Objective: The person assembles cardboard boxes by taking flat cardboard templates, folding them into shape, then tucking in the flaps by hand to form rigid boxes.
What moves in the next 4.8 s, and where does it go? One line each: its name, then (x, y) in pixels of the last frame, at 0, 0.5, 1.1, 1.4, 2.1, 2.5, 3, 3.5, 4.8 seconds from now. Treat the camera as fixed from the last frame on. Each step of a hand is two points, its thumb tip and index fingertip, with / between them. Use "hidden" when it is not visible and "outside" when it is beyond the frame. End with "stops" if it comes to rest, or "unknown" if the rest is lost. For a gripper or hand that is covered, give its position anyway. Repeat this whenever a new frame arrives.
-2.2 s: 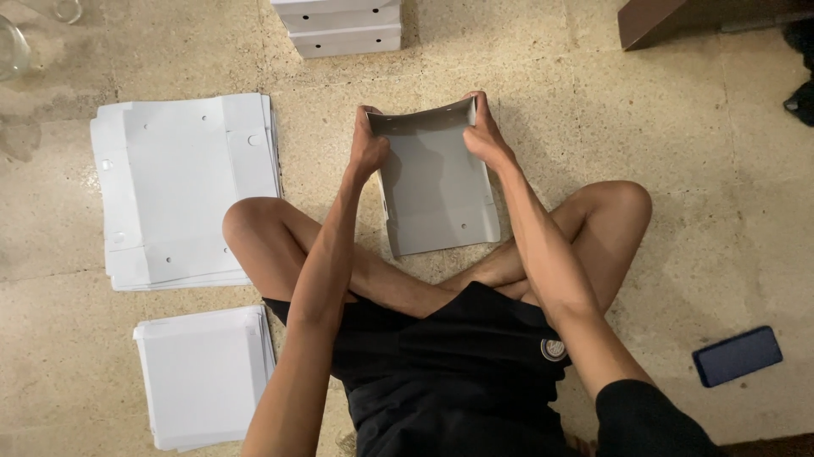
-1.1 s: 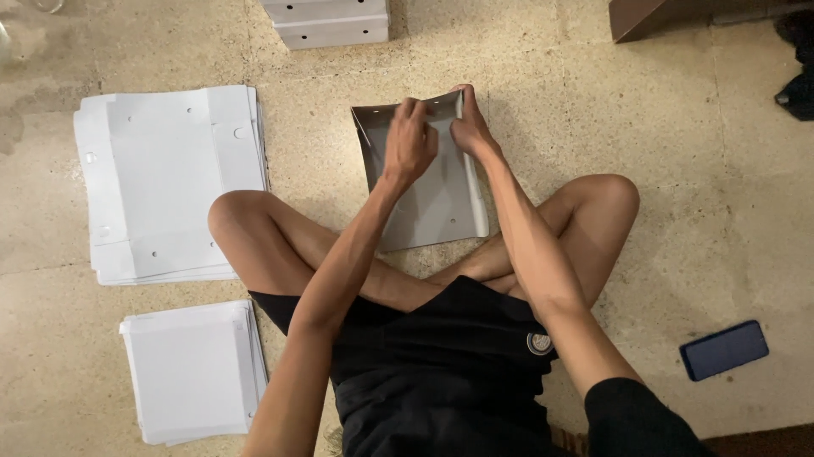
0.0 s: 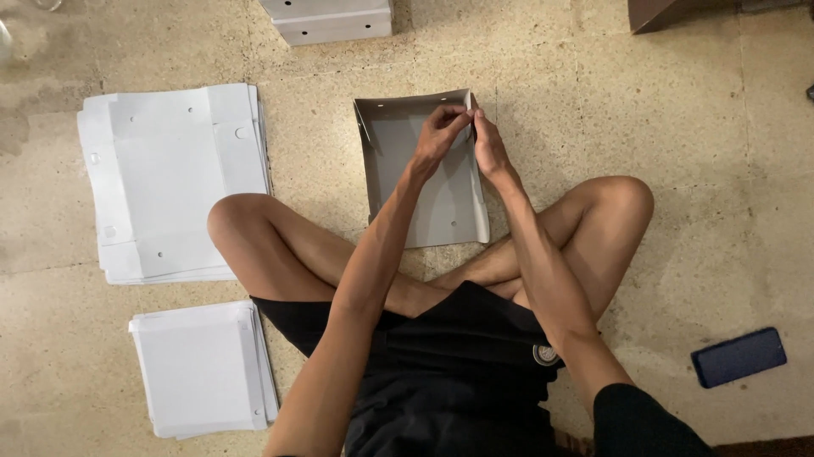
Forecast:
gray and white cardboard box template: (421, 173) (421, 171) (422, 171) (422, 171) (421, 171) (419, 171) (417, 172) (419, 170) (406, 148)
left hand: (474, 114)/(466, 109) (471, 113)/(468, 109) (456, 112)/(461, 103) (460, 117)/(463, 107) (466, 122)/(465, 107) (464, 122)/(463, 103) (462, 122)/(460, 104) (469, 123)/(469, 111) (477, 146)/(483, 137)
right hand: (480, 109)/(471, 101) (475, 116)/(467, 106) (485, 107)/(476, 115) (481, 106)/(474, 115) (480, 105)/(475, 115) (479, 107)/(476, 115) (474, 109)/(472, 118) (481, 109)/(479, 115) outside

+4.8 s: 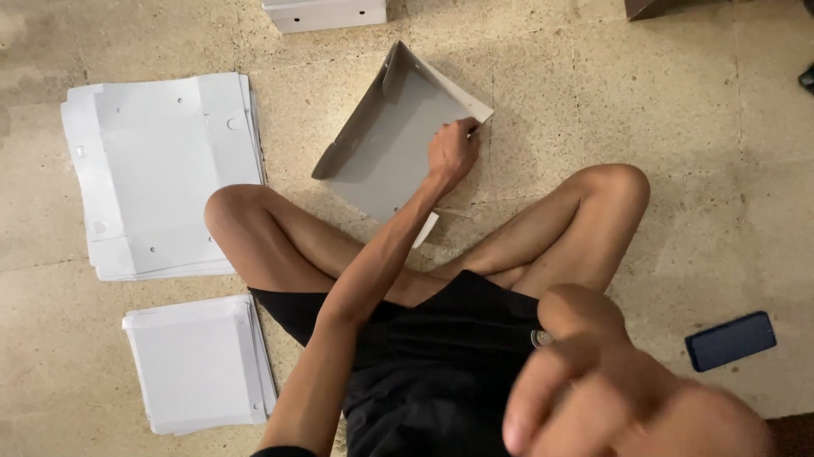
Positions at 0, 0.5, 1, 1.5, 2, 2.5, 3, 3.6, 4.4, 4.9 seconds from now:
left hand: (472, 139)/(477, 131) (438, 205)/(452, 206) (378, 206)/(383, 205) (376, 210)/(357, 219) (360, 208)/(354, 211) (358, 206)/(353, 209) (361, 200)/(353, 208) (462, 211)/(464, 199) (458, 209)/(457, 199) (451, 205)/(451, 194)

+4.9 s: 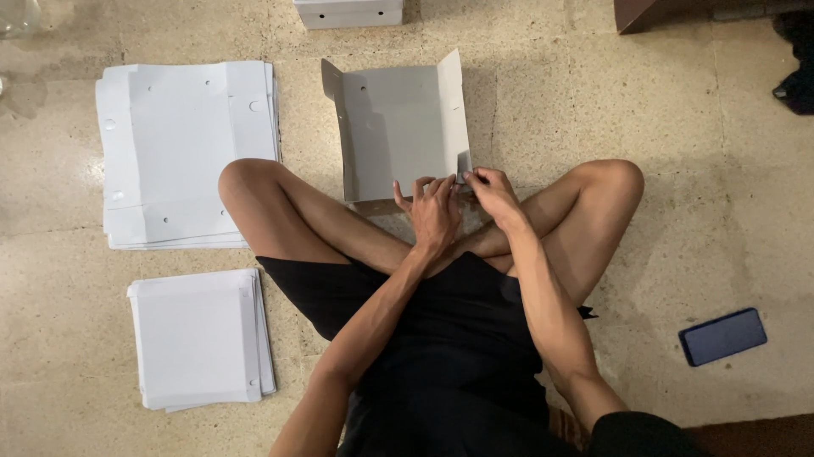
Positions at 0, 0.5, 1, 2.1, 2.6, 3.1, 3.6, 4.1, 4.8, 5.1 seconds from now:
gray and white cardboard box template: (398, 137) (399, 135) (397, 132) (411, 143) (413, 142) (415, 145) (420, 145) stops
left hand: (453, 187)/(453, 179) (455, 184)/(455, 176) (457, 189)/(459, 174) (359, 196)/(357, 207) (356, 193)/(357, 205) (364, 198)/(363, 207) (362, 196)/(361, 204) (362, 196)/(359, 203) (371, 203)/(362, 207) (368, 205)/(360, 208)
right hand: (459, 175)/(464, 192) (457, 175)/(463, 192) (462, 170)/(462, 180) (468, 191)/(482, 202) (469, 192)/(484, 196) (465, 193)/(482, 197) (469, 196)/(483, 198) (467, 197)/(482, 199) (468, 198)/(485, 203) (468, 201)/(485, 205)

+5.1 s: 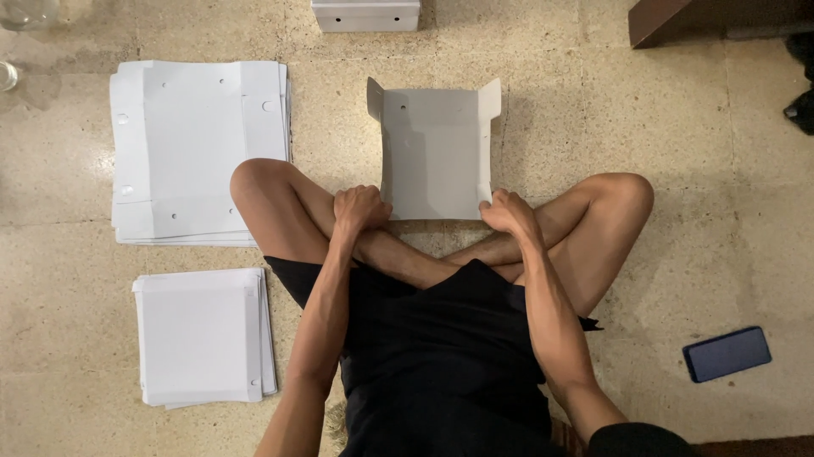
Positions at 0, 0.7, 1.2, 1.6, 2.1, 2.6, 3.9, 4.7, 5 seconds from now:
gray and white cardboard box template: (436, 155) (437, 154) (437, 151) (436, 156) (439, 158) (438, 164) (440, 179) stops
left hand: (380, 208)/(372, 210) (383, 202)/(374, 210) (397, 164)/(372, 161) (386, 135)/(374, 107) (384, 139)/(389, 113) (384, 107)/(381, 93) (395, 158)/(397, 129) (397, 165)/(397, 138) (395, 165)/(399, 137)
right hand: (481, 208)/(497, 213) (480, 202)/(496, 209) (480, 168)/(496, 176) (489, 134)/(500, 113) (490, 134)/(488, 108) (482, 126)/(487, 108) (481, 145)/(475, 112) (473, 158)/(471, 128) (471, 157)/(471, 130)

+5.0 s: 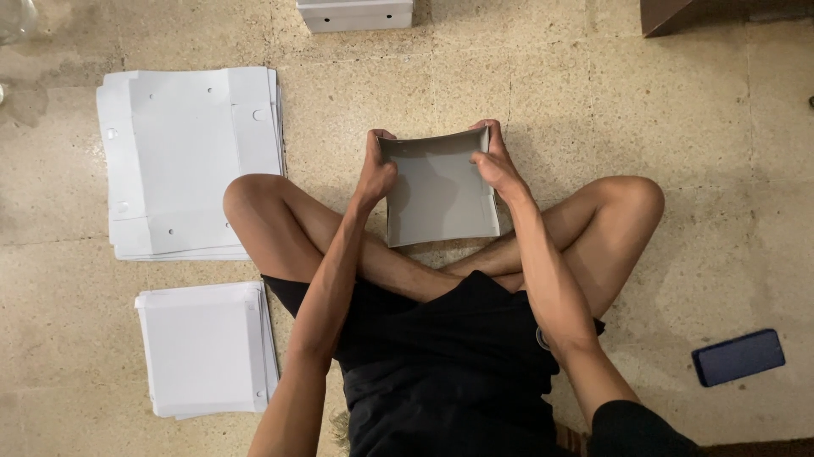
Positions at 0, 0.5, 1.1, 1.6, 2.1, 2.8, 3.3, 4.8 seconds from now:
left hand: (392, 169)/(394, 140) (387, 173)/(395, 139) (387, 173)/(394, 142) (387, 174)/(394, 142) (385, 172)/(395, 140) (388, 150)/(378, 127) (385, 144)/(380, 122) (389, 156)/(375, 117)
right hand: (473, 160)/(473, 130) (471, 156)/(471, 128) (470, 159)/(470, 131) (471, 158)/(471, 132) (478, 157)/(467, 126) (488, 142)/(488, 125) stops

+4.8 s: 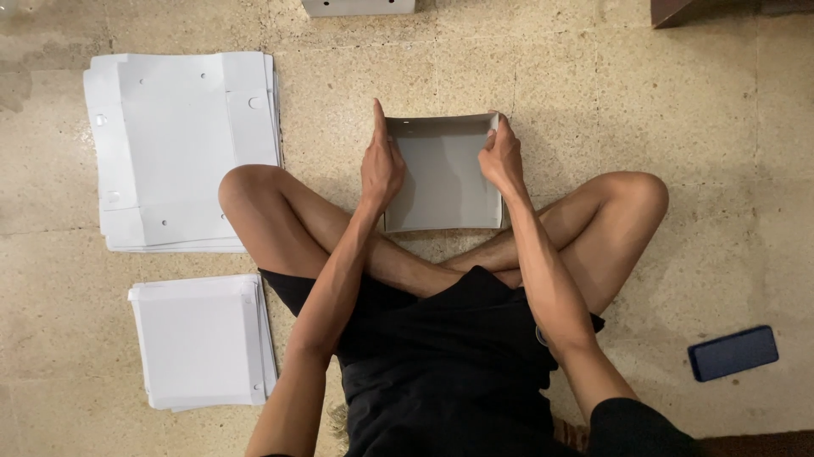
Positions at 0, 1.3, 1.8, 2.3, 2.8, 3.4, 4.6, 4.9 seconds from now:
left hand: (389, 145)/(375, 105) (381, 139)/(387, 146) (380, 147)/(381, 144) (382, 147)/(381, 143) (382, 147)/(382, 139) (383, 144)/(383, 139) (390, 135)/(395, 121) (389, 137)/(395, 121)

